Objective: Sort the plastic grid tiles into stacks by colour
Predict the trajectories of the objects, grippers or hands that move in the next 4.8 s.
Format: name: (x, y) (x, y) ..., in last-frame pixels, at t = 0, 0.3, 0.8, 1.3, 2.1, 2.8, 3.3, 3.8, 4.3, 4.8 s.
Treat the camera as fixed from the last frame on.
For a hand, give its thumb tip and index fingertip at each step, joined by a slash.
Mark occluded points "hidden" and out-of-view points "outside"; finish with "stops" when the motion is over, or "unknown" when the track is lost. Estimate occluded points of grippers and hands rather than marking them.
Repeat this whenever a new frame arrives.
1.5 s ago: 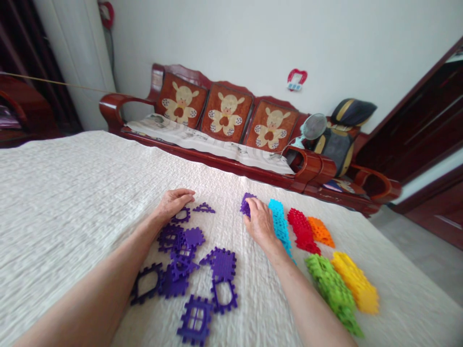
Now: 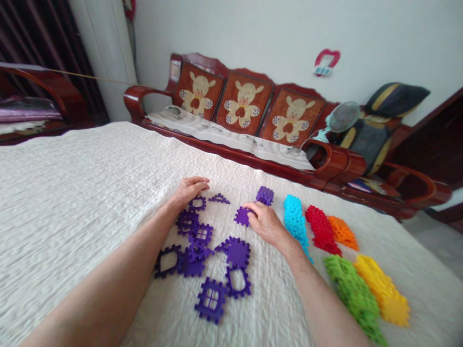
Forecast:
solid purple square tile: (243, 216) (243, 214) (237, 221) (241, 225) (263, 202) stops
left hand: (208, 183)/(209, 183) (209, 184)/(210, 183) (209, 184)/(210, 183) (209, 185)/(210, 183) (211, 184)/(210, 184) (208, 182)/(208, 182) (218, 178)/(221, 180) (211, 179)/(215, 181) (212, 181)/(216, 183) (222, 190)/(225, 190)
right hand: (250, 213)/(240, 209) (252, 214)/(245, 210) (246, 225)/(230, 212) (245, 232)/(237, 215) (263, 209)/(260, 195) (245, 215)/(238, 206) (244, 217)/(234, 211) (241, 217)/(233, 212) (243, 216)/(237, 214) (243, 234)/(237, 219)

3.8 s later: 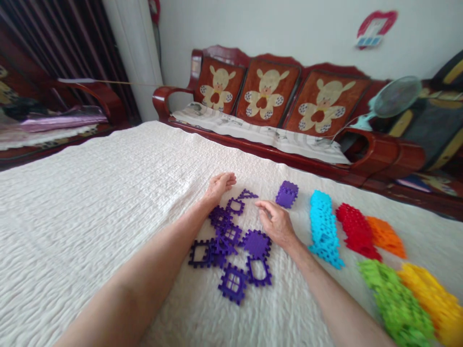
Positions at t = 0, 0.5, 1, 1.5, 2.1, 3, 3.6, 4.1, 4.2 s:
solid purple square tile: (256, 243) (256, 243) (256, 243) (267, 246) (274, 223) (287, 199) stops
purple square tile with arched opening: (235, 206) (235, 206) (235, 206) (235, 206) (235, 206) (235, 206) (235, 206) (243, 208) (256, 202)
left hand: (233, 172)/(236, 175) (233, 174)/(237, 176) (243, 183)/(247, 183) stops
right hand: (263, 211)/(255, 205) (265, 209)/(258, 207) (265, 227)/(259, 212) (272, 257)/(259, 230) (278, 232)/(275, 214) (295, 202)/(283, 194) (283, 201)/(276, 192) (252, 214)/(241, 208) (261, 206)/(255, 196)

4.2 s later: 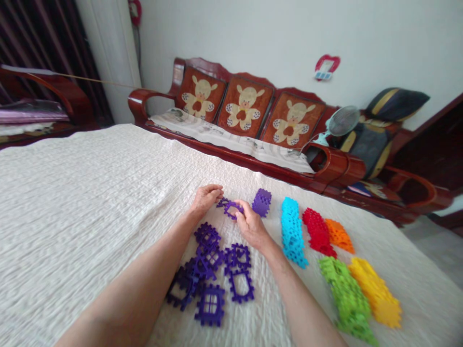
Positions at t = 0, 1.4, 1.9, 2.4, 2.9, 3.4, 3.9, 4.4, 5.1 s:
purple square tile with arched opening: (233, 209) (260, 209) (259, 208) (259, 208) (259, 208) (259, 208) (259, 208) hidden hidden
purple square tile with rounded opening: (208, 236) (208, 236) (208, 236) (212, 239) (243, 227) (242, 227) (248, 220) (256, 211) (262, 212)
left hand: (222, 190)/(223, 189) (224, 191)/(223, 190) (217, 188)/(219, 186) (215, 187)/(216, 184) (213, 194)/(221, 192) (217, 198)/(224, 200) stops
right hand: (237, 214)/(231, 204) (266, 208)/(264, 202) (228, 224)/(224, 223) (218, 234)/(218, 236) (256, 231)/(248, 229) (239, 231)/(242, 220) (247, 227)/(246, 211) (259, 220)/(256, 202) (241, 227)/(232, 221)

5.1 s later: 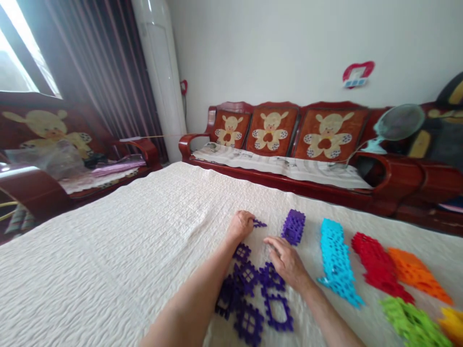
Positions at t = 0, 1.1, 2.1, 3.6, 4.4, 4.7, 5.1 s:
purple four-pane window tile: (242, 253) (260, 247) (269, 249) (292, 237) stops
purple square tile with rounded opening: (273, 277) (273, 277) (273, 277) (284, 288) (293, 274) (287, 263) (285, 263)
left hand: (250, 220)/(257, 219) (241, 220)/(247, 218) (242, 220)/(247, 219) (241, 228)/(250, 226) (244, 225)/(250, 226) unknown
right hand: (272, 248)/(263, 241) (265, 252)/(259, 249) (277, 247)/(274, 244) (293, 287)/(292, 277) (299, 271)/(295, 269) (293, 259)/(292, 252) (295, 259)/(294, 261)

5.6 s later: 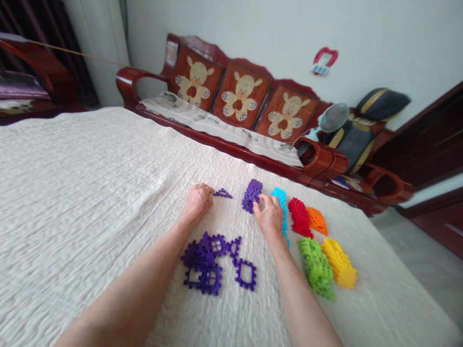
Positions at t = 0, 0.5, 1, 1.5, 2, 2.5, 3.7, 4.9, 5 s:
purple four-pane window tile: (217, 246) (217, 246) (218, 241) (246, 219) (248, 217) (249, 207) stops
solid purple square tile: (192, 254) (192, 254) (192, 254) (192, 254) (192, 254) (192, 254) (192, 254) (209, 219) (220, 215)
right hand: (257, 202)/(257, 197) (237, 233)/(233, 227) (221, 248)/(212, 237) (252, 220)/(248, 208) (255, 218)/(250, 207) (257, 209)/(251, 198) (203, 252)/(195, 238) (218, 224)/(215, 226) (227, 220)/(222, 223)

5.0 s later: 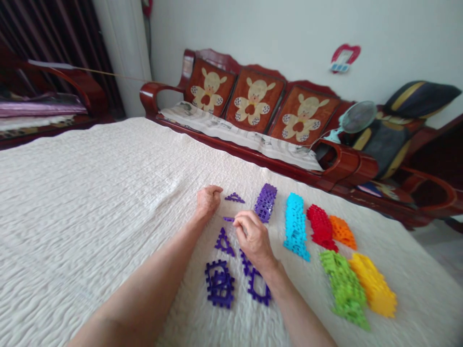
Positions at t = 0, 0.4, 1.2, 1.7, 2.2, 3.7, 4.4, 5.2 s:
solid purple square tile: (231, 220) (233, 229) (257, 220) (261, 216) (262, 215) (263, 215) (263, 215) hidden
purple square tile with arched opening: (260, 285) (260, 285) (260, 285) (260, 285) (260, 285) (276, 293) (270, 273) (264, 220)
left hand: (215, 193)/(223, 191) (215, 194)/(223, 191) (216, 194)/(223, 192) (216, 194)/(223, 192) (215, 194)/(223, 193) (204, 223)/(212, 219) (209, 213)/(214, 213) (210, 213)/(215, 212)
right hand: (239, 226)/(233, 228) (244, 230)/(237, 221) (262, 219)/(255, 214) (268, 215)/(262, 210) (271, 221)/(265, 214) (277, 293)/(278, 269) (279, 269)/(271, 255) (269, 220)/(265, 213)

